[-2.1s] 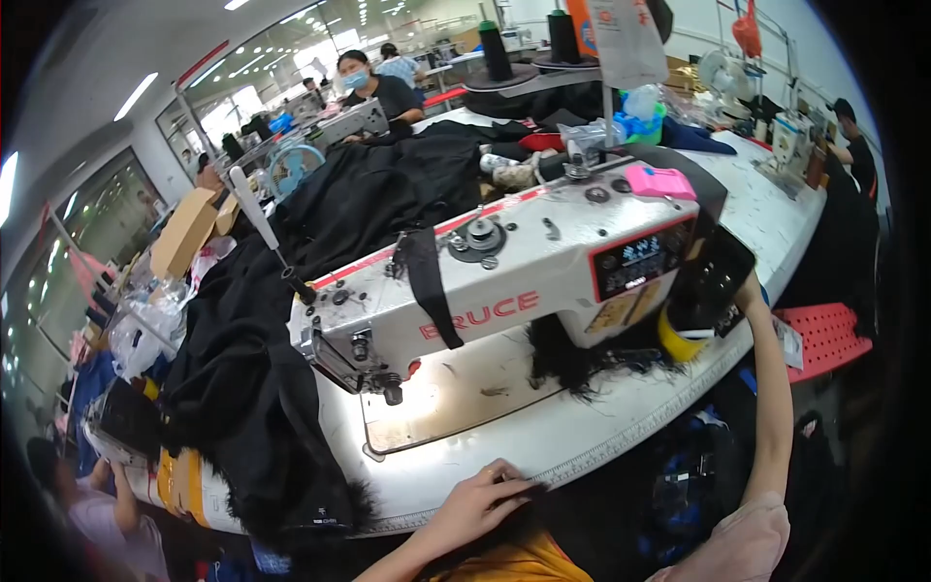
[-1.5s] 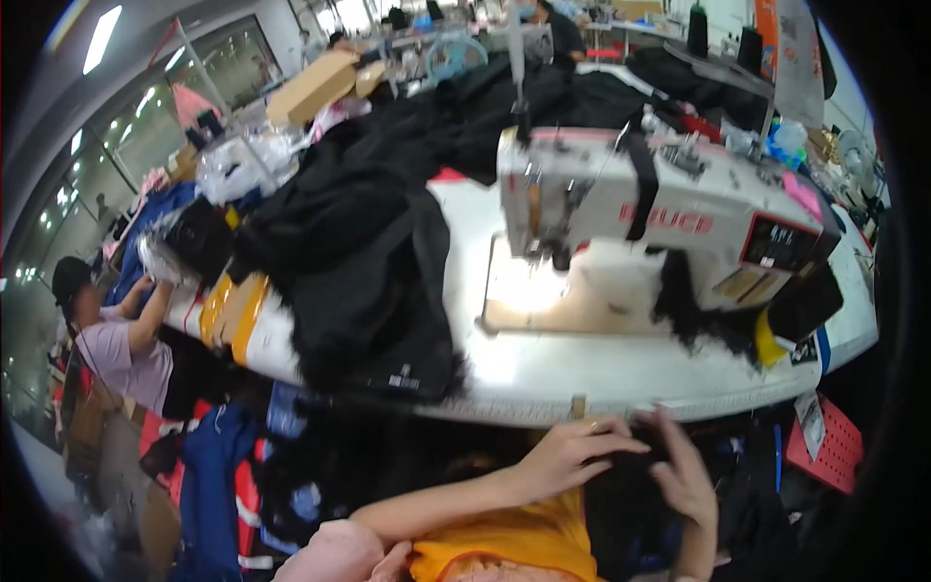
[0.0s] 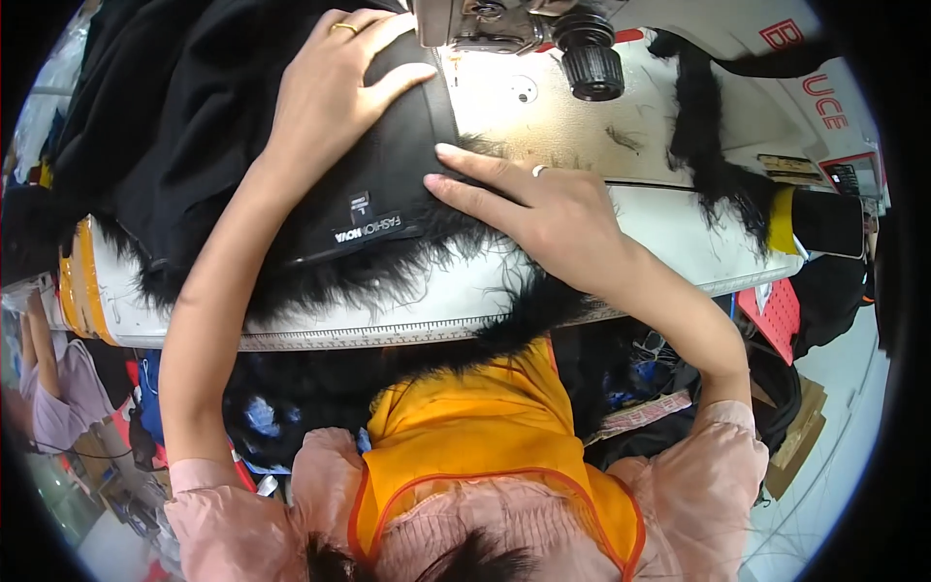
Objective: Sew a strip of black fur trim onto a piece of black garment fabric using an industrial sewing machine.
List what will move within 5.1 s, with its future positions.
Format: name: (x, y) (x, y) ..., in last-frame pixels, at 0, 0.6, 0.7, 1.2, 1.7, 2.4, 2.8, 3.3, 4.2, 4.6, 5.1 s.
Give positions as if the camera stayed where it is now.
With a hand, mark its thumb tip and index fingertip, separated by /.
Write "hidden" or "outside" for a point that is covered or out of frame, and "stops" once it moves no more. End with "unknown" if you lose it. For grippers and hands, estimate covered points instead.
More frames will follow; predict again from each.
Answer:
black garment fabric: (247, 131) (250, 97) (250, 113) (248, 101) (250, 106) (242, 83) (252, 76) (221, 76) (167, 105) (226, 89) (243, 97)
black fur trim strip: (531, 313) (572, 269) (565, 273) (567, 265) (567, 271) (562, 264) (563, 264) (576, 243) (531, 248) (506, 247) (490, 281)
left hand: (422, 73)/(401, 34) (436, 115)/(434, 76) (459, 167)/(465, 123) (414, 164)/(452, 112) (416, 190)/(455, 132) (409, 167)/(444, 108) (417, 145)/(448, 92) (437, 121)/(467, 89) (455, 147)/(453, 124) (417, 128)/(438, 100) (411, 187)/(441, 156)
right hand: (504, 204)/(439, 178) (562, 121)/(554, 102) (551, 109)/(554, 87) (517, 126)/(502, 97) (515, 133)/(496, 104) (521, 127)/(481, 105) (515, 113)/(512, 102) (539, 110)/(524, 87) (520, 136)/(517, 115) (493, 121)/(477, 87) (504, 159)/(477, 153)

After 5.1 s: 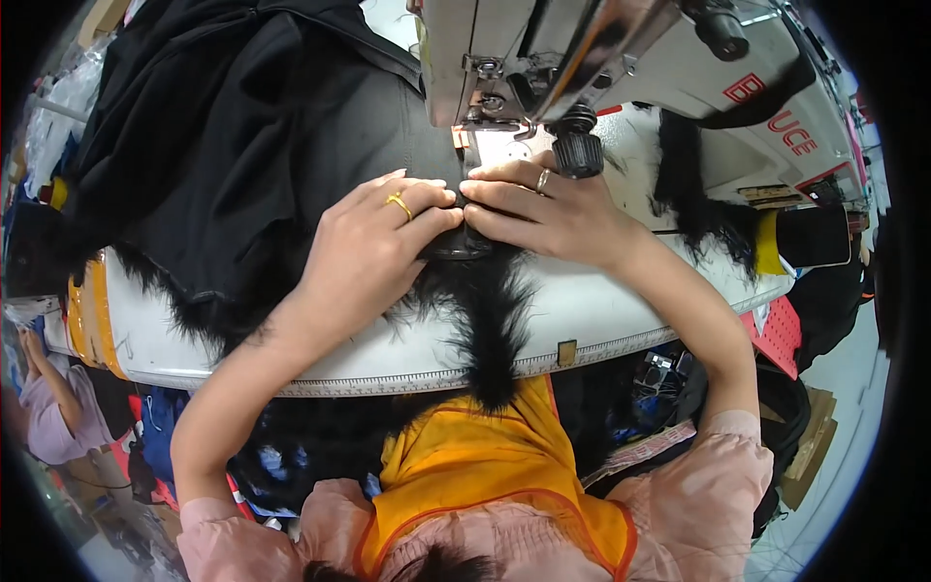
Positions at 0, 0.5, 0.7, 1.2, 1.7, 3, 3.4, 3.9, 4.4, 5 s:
black garment fabric: (262, 153) (203, 144) (196, 144) (216, 140) (258, 126) (243, 134) (250, 113) (248, 116) (244, 141) (260, 113)
black fur trim strip: (492, 327) (514, 287) (405, 332) (383, 320) (380, 312) (381, 320) (394, 306) (384, 313) (368, 348) (363, 320)
left hand: (417, 243)/(444, 214) (448, 204)/(461, 171) (429, 213)/(448, 183) (406, 192)/(442, 166) (389, 185)/(428, 153) (390, 196)/(409, 176) (417, 173)/(444, 153) (415, 165)/(442, 146) (400, 206)/(414, 189) (409, 177)/(437, 158)
right hand: (501, 215)/(476, 211) (525, 195)/(508, 185) (518, 198)/(493, 186) (509, 173)/(468, 158) (520, 190)/(529, 192) (529, 184)/(490, 162) (569, 171)/(571, 171) (547, 171)/(504, 137) (517, 199)/(459, 173) (548, 180)/(539, 163)

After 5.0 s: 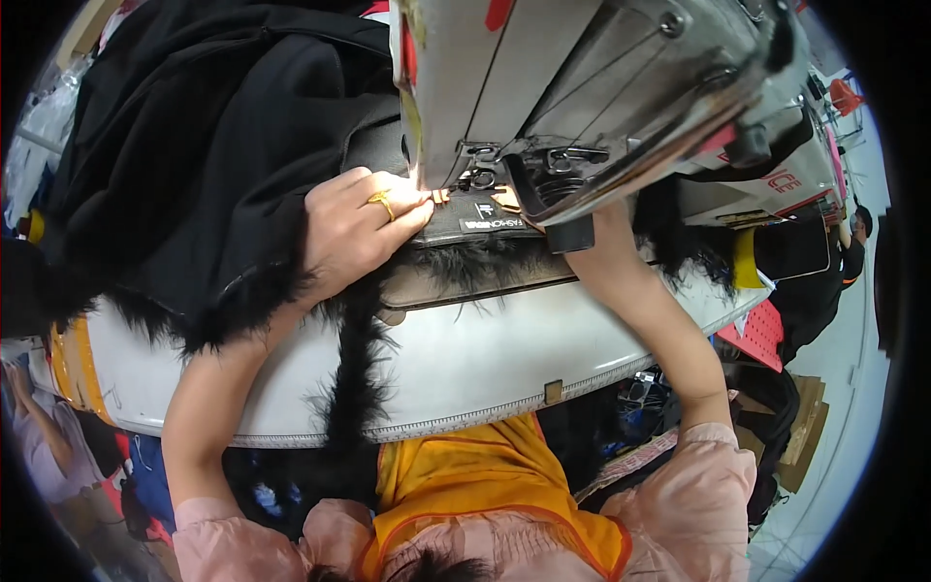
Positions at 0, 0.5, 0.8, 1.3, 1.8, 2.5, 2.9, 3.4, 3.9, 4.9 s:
black garment fabric: (240, 160) (239, 178) (232, 163) (239, 195) (256, 151) (236, 141) (226, 148) (251, 148) (246, 151) (248, 132)
black fur trim strip: (356, 371) (358, 395) (334, 378) (334, 388) (354, 367) (325, 370) (306, 373) (309, 375) (311, 389) (316, 378)
left hand: (395, 227)/(423, 207) (394, 232)/(411, 208) (370, 238)/(393, 219) (355, 276)/(383, 247) (416, 239)/(441, 215) (358, 215)/(392, 180) (395, 235)/(424, 200) (395, 246)/(431, 216) (367, 272)/(425, 236) (370, 228)/(423, 200)
right hand: (532, 223)/(524, 206) (552, 213)/(538, 203) (566, 216)/(522, 196) (514, 233)/(446, 212) (541, 212)/(538, 209) (550, 198)/(512, 163) (556, 227)/(479, 183) (551, 248)/(482, 209) (531, 251)/(480, 209) (538, 213)/(531, 199)

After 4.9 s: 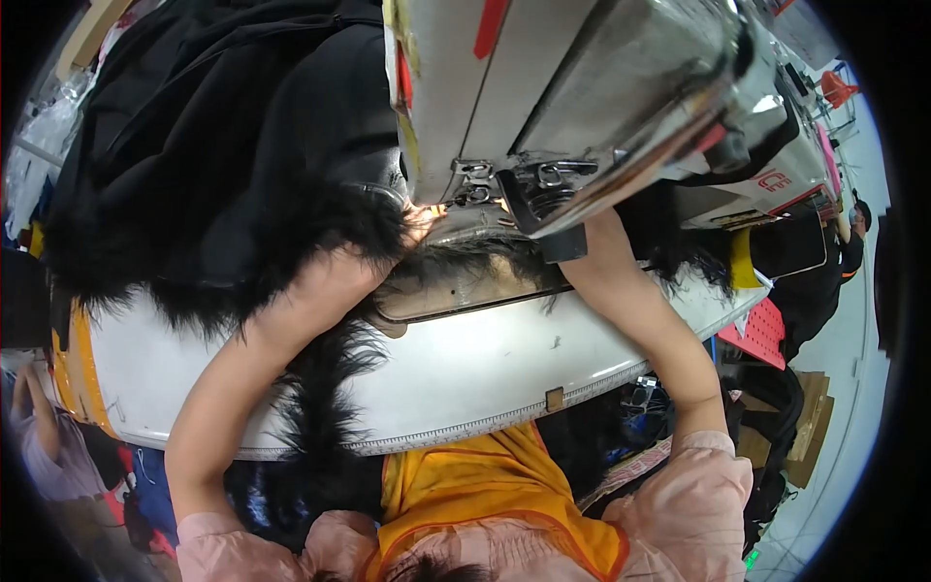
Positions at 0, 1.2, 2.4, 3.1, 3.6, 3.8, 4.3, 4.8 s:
black garment fabric: (247, 153) (252, 162) (261, 151) (255, 161) (236, 176) (244, 189) (271, 189) (258, 178)
black fur trim strip: (320, 393) (275, 407) (337, 404) (335, 408) (343, 410) (327, 441) (381, 446) (387, 432)
left hand: (369, 246)/(420, 217) (339, 298)/(377, 286) (362, 313)/(416, 278) (410, 288)/(440, 254) (404, 279)/(426, 242) (372, 343)/(389, 297) (420, 352)/(439, 310) (411, 355)/(408, 312)
right hand: (533, 226)/(526, 212) (536, 267)/(474, 254) (530, 231)/(487, 211) (532, 245)/(490, 239) (519, 233)/(487, 213) (519, 253)/(467, 239) (521, 257)/(474, 229) (537, 246)/(480, 223)

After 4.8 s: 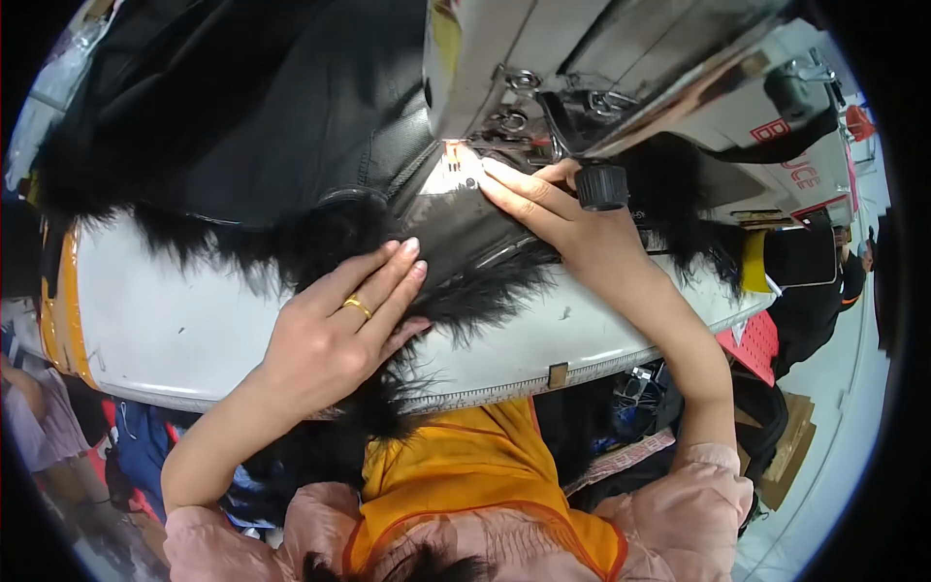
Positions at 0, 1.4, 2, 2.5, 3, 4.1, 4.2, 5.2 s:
black garment fabric: (262, 116) (255, 86) (246, 82) (251, 79) (256, 74) (194, 59) (184, 82) (248, 83)
black fur trim strip: (375, 400) (366, 339) (341, 339) (339, 337) (338, 337) (298, 336) (302, 341) (313, 338)
left hand: (408, 319)/(409, 271) (392, 236)/(432, 203) (387, 204)/(423, 193) (374, 204)/(420, 187) (386, 189)/(432, 173) (373, 197)/(392, 189) (373, 198)/(390, 190) (393, 192)/(437, 169)
right hand: (551, 217)/(494, 185) (564, 183)/(521, 164) (571, 210)/(497, 166) (554, 208)/(516, 172) (557, 190)/(556, 178) (481, 239)/(474, 203) (494, 234)/(479, 204) (563, 212)/(556, 203)

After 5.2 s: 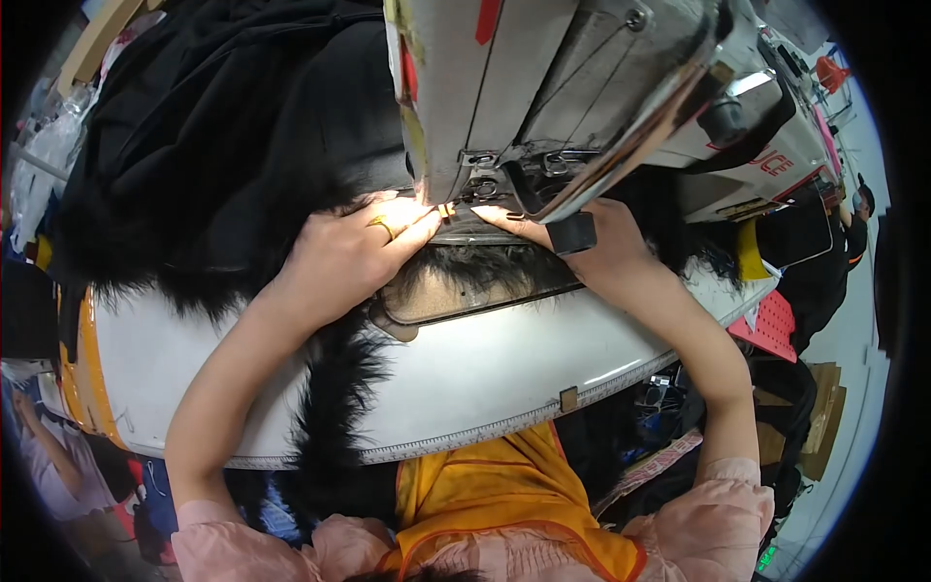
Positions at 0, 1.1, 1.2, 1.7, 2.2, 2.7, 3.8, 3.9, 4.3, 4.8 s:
black garment fabric: (247, 153) (259, 188) (260, 177) (242, 165) (242, 169) (233, 173) (249, 179) (248, 177) (250, 169) (241, 172)
black fur trim strip: (335, 386) (317, 425) (317, 410) (338, 396) (336, 404) (329, 395) (338, 398) stops
left hand: (394, 244)/(432, 217) (407, 261)/(424, 248) (401, 256)/(420, 244) (399, 246)/(430, 225) (390, 244)/(423, 215) (375, 238)/(401, 215) (395, 257)/(423, 230) (396, 261)/(425, 231) (403, 248)/(430, 218) (400, 258)/(425, 223)
right hand: (556, 239)/(548, 232) (551, 303)/(512, 253) (517, 295)/(475, 247) (560, 257)/(502, 225) (552, 255)/(495, 221) (570, 260)/(509, 227) (550, 251)/(498, 216) (557, 253)/(503, 217) (562, 244)/(517, 209) (551, 245)/(505, 202)

